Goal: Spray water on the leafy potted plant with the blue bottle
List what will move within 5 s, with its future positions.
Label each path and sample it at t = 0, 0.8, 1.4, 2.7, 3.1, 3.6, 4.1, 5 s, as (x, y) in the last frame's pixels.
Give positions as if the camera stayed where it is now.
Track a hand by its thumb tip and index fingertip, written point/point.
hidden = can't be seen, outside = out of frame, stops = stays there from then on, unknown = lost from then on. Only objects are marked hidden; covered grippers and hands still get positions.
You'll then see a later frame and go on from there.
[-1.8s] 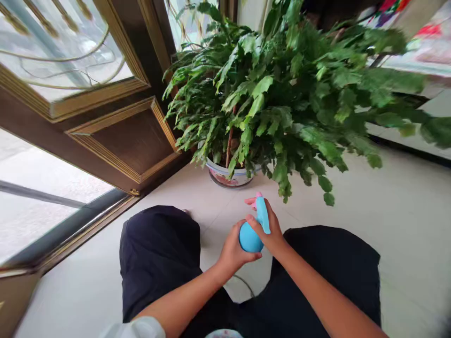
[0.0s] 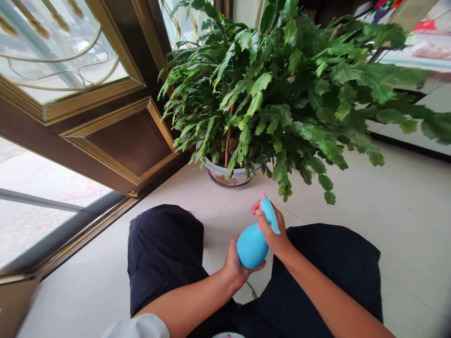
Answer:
blue spray bottle with pink nozzle: (254, 241) (255, 240) (255, 240) (248, 237) (255, 246) (256, 264) (256, 246) (267, 244)
left hand: (239, 234)/(250, 237) (241, 234)/(252, 237) (242, 233)/(252, 236) (231, 230)/(240, 227) (223, 209)/(230, 201) (242, 228)/(247, 230) (228, 211)/(241, 206) (249, 231)/(262, 230)
right hand: (256, 208)/(256, 213) (256, 207)/(255, 211) (256, 205)/(256, 210) (246, 211)/(244, 213) (253, 227)/(245, 222) (246, 246)/(240, 242) (255, 223)/(252, 222) (272, 221)/(268, 219)

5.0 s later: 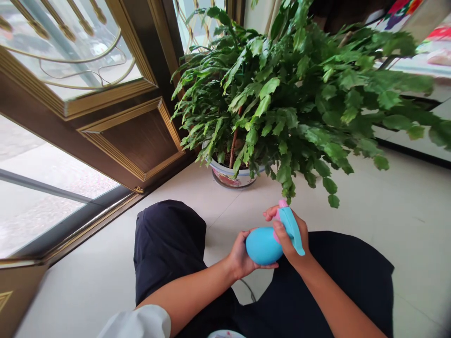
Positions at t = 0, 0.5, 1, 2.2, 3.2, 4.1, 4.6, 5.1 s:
blue spray bottle with pink nozzle: (268, 243) (257, 246) (243, 242) (263, 248) (306, 266) (306, 267) (295, 263) (291, 255)
left hand: (251, 230)/(264, 230) (243, 234)/(256, 236) (231, 232)/(244, 233) (245, 232)/(256, 231) (282, 244)/(295, 252) (285, 244)/(297, 251) (278, 243)/(291, 250) (275, 240)/(290, 248)
right hand: (274, 220)/(270, 218) (255, 226)/(251, 221) (236, 223)/(235, 220) (268, 231)/(263, 226) (330, 246)/(323, 243) (324, 243)/(319, 242) (303, 238)/(303, 239) (291, 227)/(292, 226)

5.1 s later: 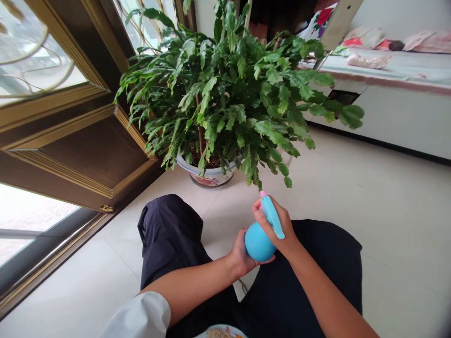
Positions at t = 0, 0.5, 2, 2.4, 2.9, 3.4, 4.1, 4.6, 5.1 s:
blue spray bottle with pink nozzle: (261, 238) (254, 232) (261, 227) (275, 229) (286, 225) (287, 222) (291, 207) (294, 207) (305, 220)
left hand: (250, 228)/(264, 231) (246, 225)/(263, 232) (236, 213)/(245, 215) (247, 211)/(257, 215) (256, 210)/(267, 215) (263, 210)/(278, 218) (270, 204)/(286, 211) (273, 204)/(290, 211) (280, 214)/(298, 223)
right hand: (254, 211)/(256, 211) (245, 197)/(248, 202) (279, 199)/(267, 203) (306, 195)/(289, 201) (323, 190)/(307, 199) (315, 177)/(304, 189) (314, 155)/(304, 170) (313, 153)/(305, 163) (330, 170)/(320, 185)

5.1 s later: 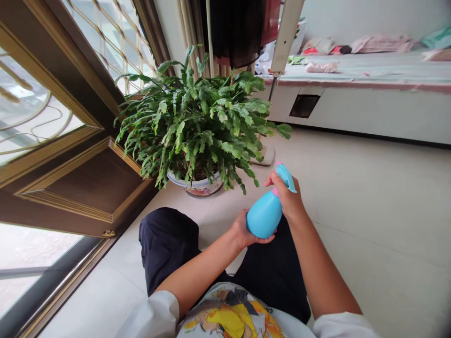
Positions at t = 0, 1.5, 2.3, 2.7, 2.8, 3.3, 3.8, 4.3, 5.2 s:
blue spray bottle with pink nozzle: (266, 210) (232, 225) (216, 222) (219, 216) (219, 215) (222, 215) (217, 218) (213, 218) (205, 217)
left hand: (253, 209)/(268, 214) (227, 225)/(238, 226) (212, 223)/(223, 225) (213, 218)/(223, 220) (214, 218)/(224, 219) (215, 218)/(226, 219) (210, 222)/(222, 222) (207, 222)/(218, 221) (198, 222)/(206, 219)
right hand: (270, 172)/(267, 183) (227, 197)/(226, 202) (207, 198)/(208, 201) (212, 191)/(213, 195) (213, 189)/(214, 194) (215, 189)/(216, 194) (209, 192)/(210, 196) (205, 192)/(205, 196) (193, 194)/(194, 197)

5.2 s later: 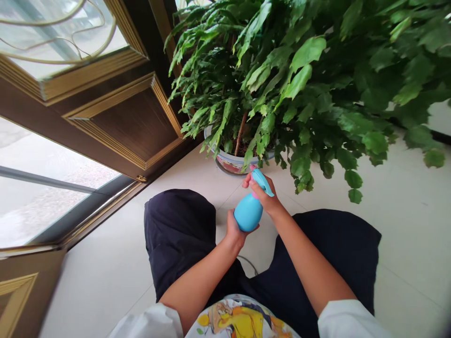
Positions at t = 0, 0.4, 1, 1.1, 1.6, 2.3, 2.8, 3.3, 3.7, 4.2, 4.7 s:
blue spray bottle with pink nozzle: (249, 208) (252, 207) (254, 208) (253, 209) (245, 208) (239, 205) (234, 226) (216, 220) (215, 215) (219, 210) (229, 207)
left hand: (234, 208)/(243, 206) (235, 204)/(242, 203) (236, 205)/(241, 202) (236, 207)/(241, 203) (230, 208)/(237, 205) (225, 206)/(234, 204) (223, 222)/(232, 218) (212, 209)/(223, 205) (209, 210)/(221, 207) (208, 205)/(222, 202) (213, 201)/(228, 198)
right hand: (249, 179)/(246, 182) (255, 179)/(252, 183) (259, 182)/(254, 184) (256, 183)/(252, 185) (243, 180)/(240, 182) (238, 174)/(236, 179) (227, 200)/(225, 200) (199, 199)/(203, 198) (203, 188)/(206, 190) (213, 178)/(215, 182) (229, 168)/(228, 176)

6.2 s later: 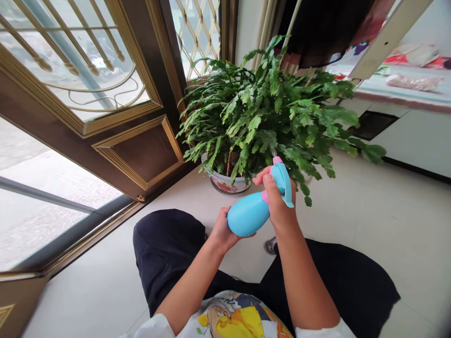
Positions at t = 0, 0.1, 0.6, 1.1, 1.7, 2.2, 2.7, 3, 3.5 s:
blue spray bottle with pink nozzle: (253, 210) (252, 211) (256, 210) (278, 213) (293, 215) (293, 217) (291, 225) (298, 230) (322, 236)
left hand: (233, 206)/(243, 206) (231, 205)/(242, 206) (232, 205)/(244, 203) (250, 204)/(265, 205) (263, 204)/(276, 204) (261, 207)/(276, 206) (260, 212)/(275, 218) (264, 213)/(277, 220) (283, 215)/(294, 220)
right hand: (264, 172)/(258, 182) (263, 172)/(257, 183) (269, 171)/(262, 179) (305, 174)/(293, 181) (326, 177)/(311, 183) (325, 179)/(309, 185) (318, 191)/(306, 195) (330, 200)/(317, 199) (371, 210)/(357, 210)

